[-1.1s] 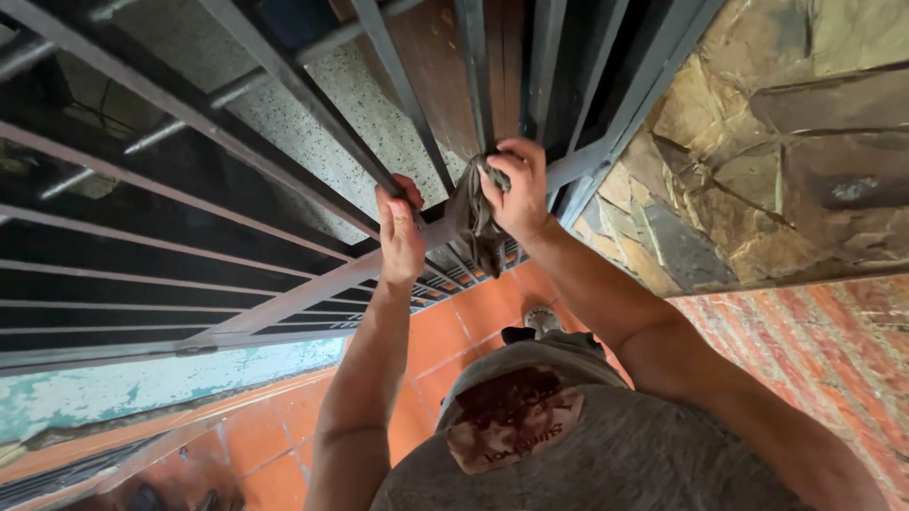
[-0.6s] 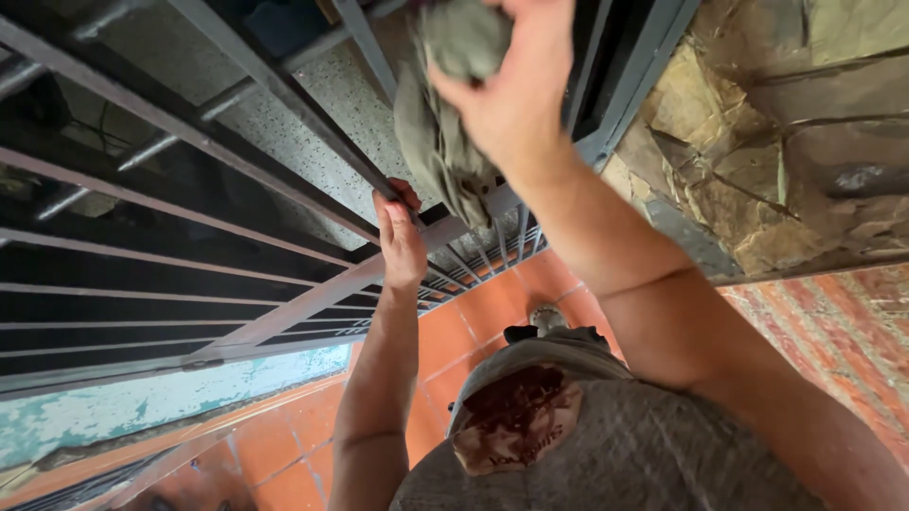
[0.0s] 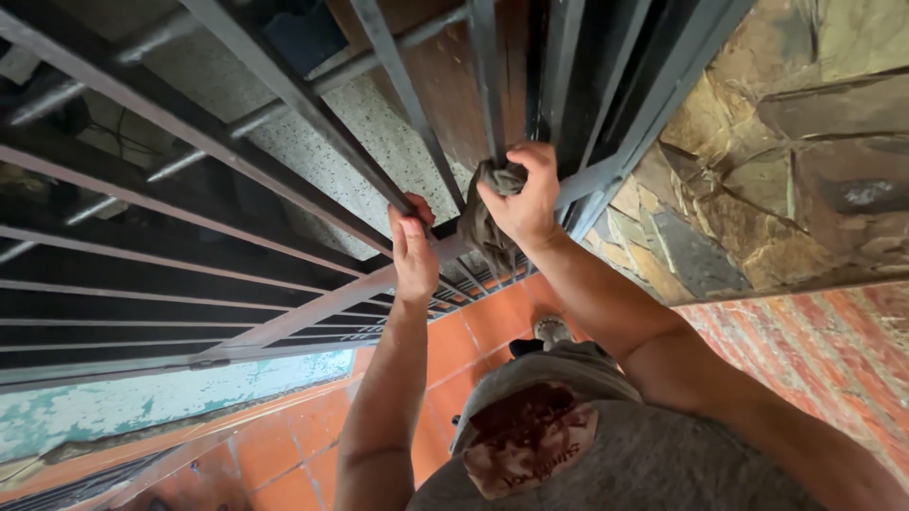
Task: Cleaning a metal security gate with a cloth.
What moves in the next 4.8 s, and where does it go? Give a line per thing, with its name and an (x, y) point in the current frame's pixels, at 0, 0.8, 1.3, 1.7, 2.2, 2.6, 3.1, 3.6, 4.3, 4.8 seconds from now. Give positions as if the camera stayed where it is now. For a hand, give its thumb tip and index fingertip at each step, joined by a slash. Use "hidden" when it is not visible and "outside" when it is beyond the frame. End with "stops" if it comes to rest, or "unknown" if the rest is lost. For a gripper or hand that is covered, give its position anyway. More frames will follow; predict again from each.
olive green cloth: (491, 213) (490, 219) (527, 85) (522, 188) (533, 184) (531, 84) (556, 213) (491, 218) outside (590, 16)
left hand: (408, 216)/(424, 208) (406, 213)/(420, 200) (407, 227)/(422, 213) (407, 223)/(422, 213) (407, 226)/(423, 217) (403, 221)/(420, 212) (446, 248)/(404, 225) (535, 243)/(494, 213) (467, 180)/(433, 148) (420, 201)/(315, 182)
right hand: (482, 174)/(514, 153) (495, 188)/(514, 179) (503, 33)/(610, 1) (520, 166)/(561, 132) (526, 132)/(581, 101) outside (545, 183)/(583, 168) (581, 257)/(611, 136) (494, 57)/outside (535, 39)/outside

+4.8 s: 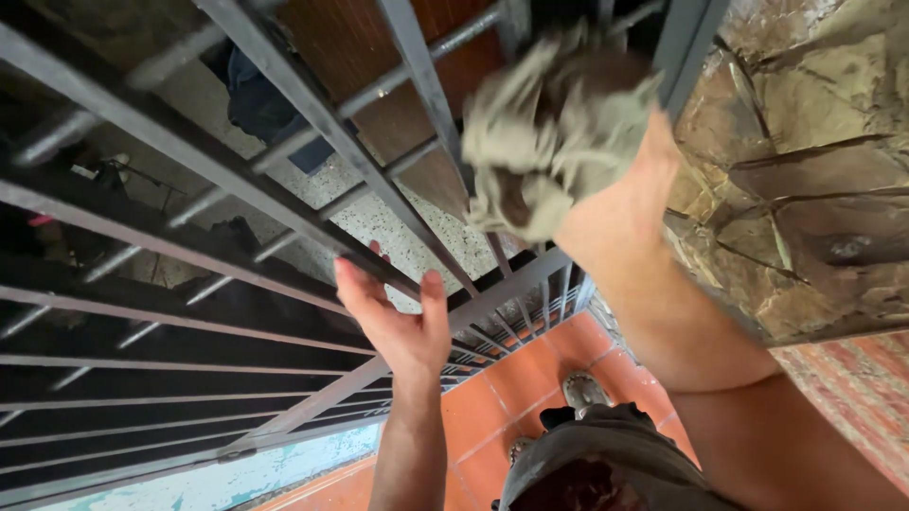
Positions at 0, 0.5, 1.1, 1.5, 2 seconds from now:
olive green cloth: (557, 135) (529, 83) (551, 247) (552, 271) (411, 346)
left hand: (428, 273)/(341, 263) (429, 246)/(349, 224) (441, 248)/(352, 221) (463, 300)/(399, 289) (442, 353)/(404, 344)
right hand: (516, 150)/(588, 81) (553, 57)/outside (533, 235)/(545, 225) (531, 276)/(551, 248) (425, 367)/(409, 333)

